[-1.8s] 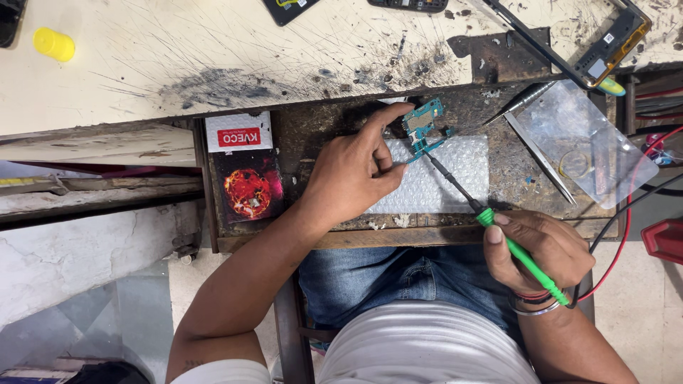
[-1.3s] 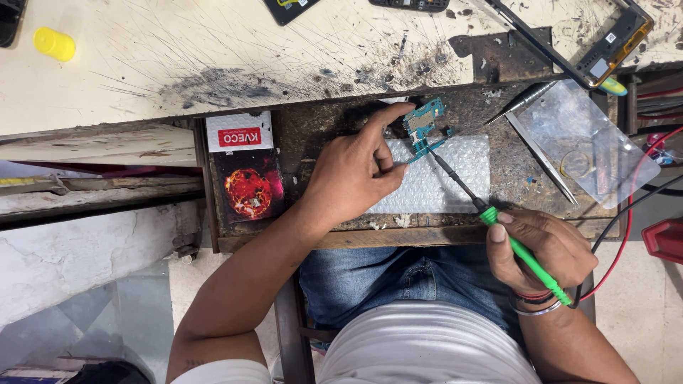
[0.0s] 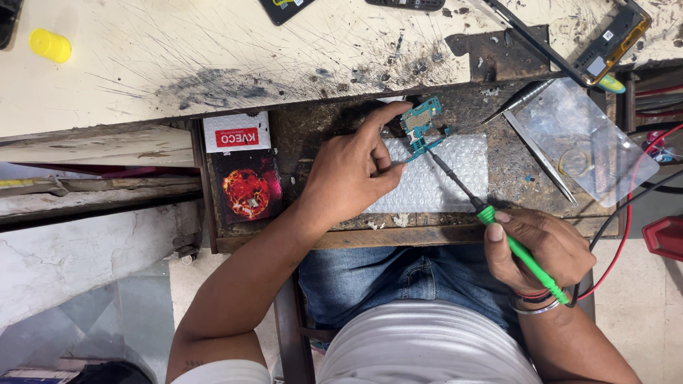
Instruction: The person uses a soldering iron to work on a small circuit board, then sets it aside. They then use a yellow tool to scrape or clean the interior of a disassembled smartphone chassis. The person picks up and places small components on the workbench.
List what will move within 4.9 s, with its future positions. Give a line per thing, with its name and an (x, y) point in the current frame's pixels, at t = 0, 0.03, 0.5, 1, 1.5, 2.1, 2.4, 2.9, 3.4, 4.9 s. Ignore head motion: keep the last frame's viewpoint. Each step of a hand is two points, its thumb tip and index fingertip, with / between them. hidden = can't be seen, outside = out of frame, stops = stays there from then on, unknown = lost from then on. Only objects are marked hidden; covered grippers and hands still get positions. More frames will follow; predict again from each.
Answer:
green-handled soldering iron: (496, 226) (498, 226) (496, 226) (515, 224) (523, 214) (498, 219) (495, 220) (491, 218) (474, 210) hidden
teal phone circuit board: (420, 122) (421, 121) (421, 122) (421, 122) (423, 122) (423, 122) (423, 122) (422, 123) (415, 120) (400, 148)
left hand: (404, 172)/(404, 103) (404, 172)/(404, 103) (404, 172)/(404, 104) (404, 171)/(404, 103) (406, 171)/(406, 102) (407, 170)/(408, 102) (407, 171)/(407, 102) (406, 172)/(407, 102) (396, 163)/(397, 101) (380, 175)/(384, 123)
right hand: (493, 216)/(511, 221) (493, 215)/(511, 221) (492, 217)/(510, 221) (516, 224)/(535, 224) (518, 215)/(540, 215) (496, 215)/(514, 218) (492, 215)/(509, 219) (488, 213)/(504, 219) (470, 202)/(480, 208) unknown

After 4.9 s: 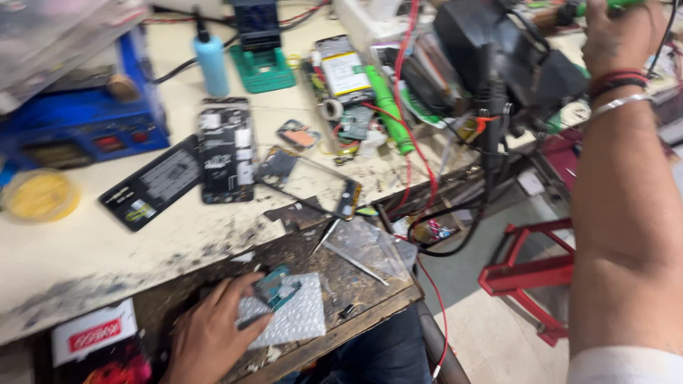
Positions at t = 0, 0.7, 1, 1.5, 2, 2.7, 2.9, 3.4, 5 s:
green-handled soldering iron: (598, 7) (585, 15) (585, 15) (585, 15) hidden hidden hidden hidden hidden
teal phone circuit board: (274, 288) (281, 277) (278, 283) (248, 278) (74, 301) outside (13, 263) outside outside
left hand: (266, 319)/(256, 272) (279, 287)/(273, 255) (281, 286)/(277, 255) (249, 286)/(238, 252) (81, 299)/(37, 279) outside (5, 289)/outside (279, 303)/(287, 272) (272, 349)/(263, 344)
right hand: outside outside outside outside (425, 18)/outside (429, 144)/(376, 143) (428, 171)/(379, 186) (374, 248)/(305, 261) unknown

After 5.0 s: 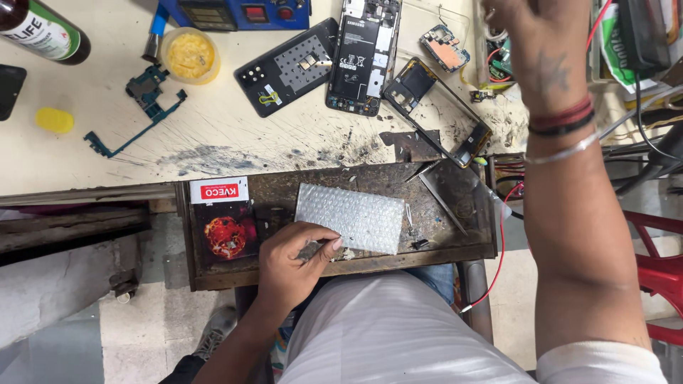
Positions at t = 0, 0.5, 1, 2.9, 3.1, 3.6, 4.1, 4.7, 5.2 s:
phone chassis with yellow-edged battery: hidden hidden hidden (470, 125) (368, 224) (344, 194) (344, 190) (350, 192) (361, 207)
tiny phone component: (341, 239) (377, 221) (393, 224) hidden hidden hidden hidden hidden (416, 192)
left hand: (340, 241)/(333, 234) (371, 225)/(366, 219) (387, 228)/(382, 220) (449, 146)/(418, 94) (370, 237)/(351, 206) (359, 211)/(344, 196) (342, 240)/(336, 206) (337, 214)/(315, 153) (357, 229)/(342, 175)

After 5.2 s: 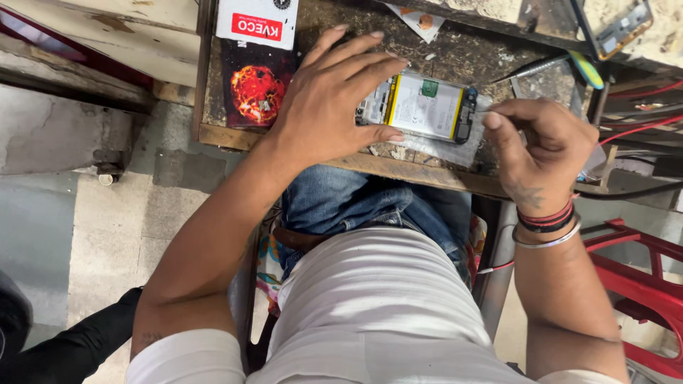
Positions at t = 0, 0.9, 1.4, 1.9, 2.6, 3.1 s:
tiny phone component: (482, 112) (413, 77) (413, 108) (414, 104) hidden hidden
left hand: (395, 142)/(402, 63) (399, 89)/(398, 77) (392, 113)/(407, 108) (395, 111)/(401, 103) (304, 98)/(296, 80) (315, 113)/(309, 99)
right hand: (492, 114)/(500, 117) (429, 82)/(429, 77) (426, 109)/(419, 109) (432, 104)/(422, 99) (599, 69)/(607, 65) (644, 84)/(651, 80)

